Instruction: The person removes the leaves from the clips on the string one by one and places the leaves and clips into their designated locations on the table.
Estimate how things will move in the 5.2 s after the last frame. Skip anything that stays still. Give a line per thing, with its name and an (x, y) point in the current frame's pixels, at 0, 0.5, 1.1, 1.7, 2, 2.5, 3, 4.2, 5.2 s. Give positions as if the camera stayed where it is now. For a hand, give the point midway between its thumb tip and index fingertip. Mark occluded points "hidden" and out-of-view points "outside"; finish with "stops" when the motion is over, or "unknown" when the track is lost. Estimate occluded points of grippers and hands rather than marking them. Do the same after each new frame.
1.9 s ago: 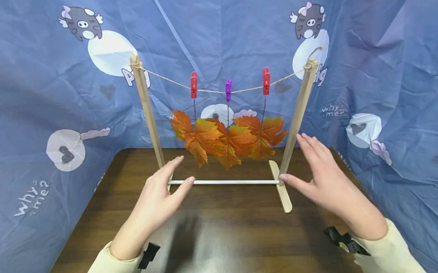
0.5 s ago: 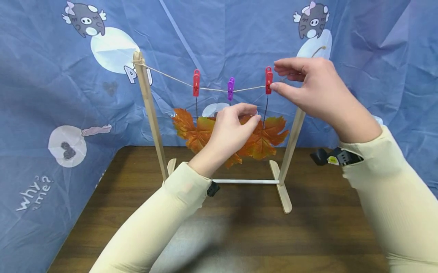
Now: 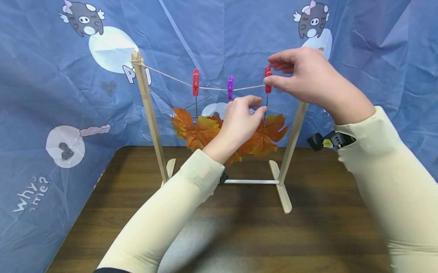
orange maple leaf: (266, 135) (265, 137) (265, 139) (268, 142) (272, 146) (290, 160) (303, 192) (248, 205) (211, 207)
red clothespin: (268, 80) (269, 82) (269, 82) (273, 71) (277, 69) (294, 74) (306, 94) (281, 147) (265, 177)
left hand: (261, 106) (266, 106) (266, 107) (271, 113) (278, 120) (293, 137) (302, 163) (247, 176) (199, 179)
right hand: (262, 74) (259, 79) (261, 75) (269, 62) (274, 60) (291, 65) (301, 90) (279, 149) (263, 175)

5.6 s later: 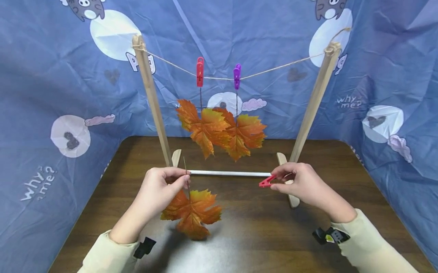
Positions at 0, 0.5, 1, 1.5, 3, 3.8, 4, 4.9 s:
orange maple leaf: (192, 213) (186, 226) (183, 234) (185, 240) (191, 239) (187, 234) stops
red clothespin: (268, 181) (266, 189) (265, 189) (265, 189) (268, 194) stops
left hand: (190, 176) (189, 184) (193, 191) (200, 199) (207, 190) (206, 174) (206, 167) (217, 134)
right hand: (267, 179) (264, 186) (264, 186) (265, 188) (268, 190) (270, 171) (271, 164) (265, 130)

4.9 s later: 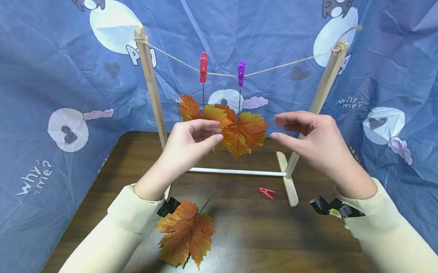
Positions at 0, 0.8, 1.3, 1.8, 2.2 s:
left hand: (219, 132) (229, 104) (237, 97) (239, 101) (240, 103)
right hand: (268, 129) (256, 94) (244, 68) (233, 72) (233, 72)

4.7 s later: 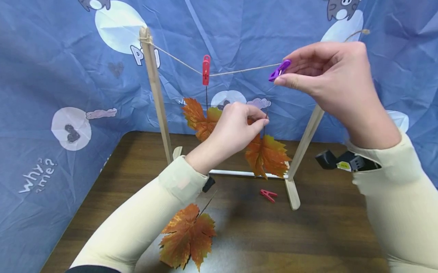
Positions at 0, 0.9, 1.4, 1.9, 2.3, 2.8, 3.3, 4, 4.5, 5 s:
orange maple leaf: (266, 155) (270, 180) (264, 200) (253, 215) (239, 213) (210, 227) (190, 232) (186, 234) stops
purple clothespin: (279, 71) (290, 111) (293, 130) (287, 149) (278, 162) (270, 176) (267, 186) (265, 201) (267, 203) (268, 204)
left hand: (263, 123) (267, 144) (266, 161) (255, 174) (240, 179) (220, 182) (200, 186) (190, 192) (193, 194) (193, 195)
right hand: (276, 77) (289, 116) (289, 133) (283, 152) (275, 163) (267, 178) (265, 187) (263, 201) (265, 204) (266, 204)

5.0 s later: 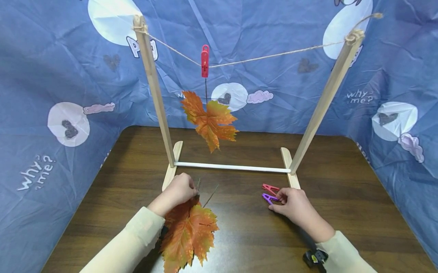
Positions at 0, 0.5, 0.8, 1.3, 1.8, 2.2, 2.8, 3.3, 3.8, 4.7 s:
left hand: (194, 191) (194, 181) (194, 174) (193, 167) (192, 164) (191, 160) (192, 145) (193, 130) (195, 115) (201, 92)
right hand: (268, 200) (269, 194) (271, 188) (271, 181) (270, 175) (266, 169) (260, 152) (254, 133) (248, 112) (228, 69)

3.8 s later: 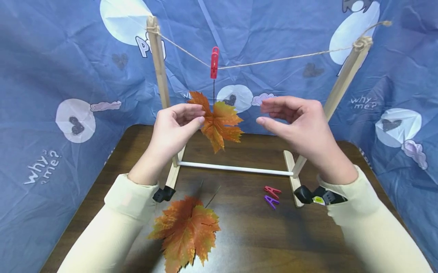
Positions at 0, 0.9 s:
left hand: (202, 115) (209, 93)
right hand: (256, 114) (237, 71)

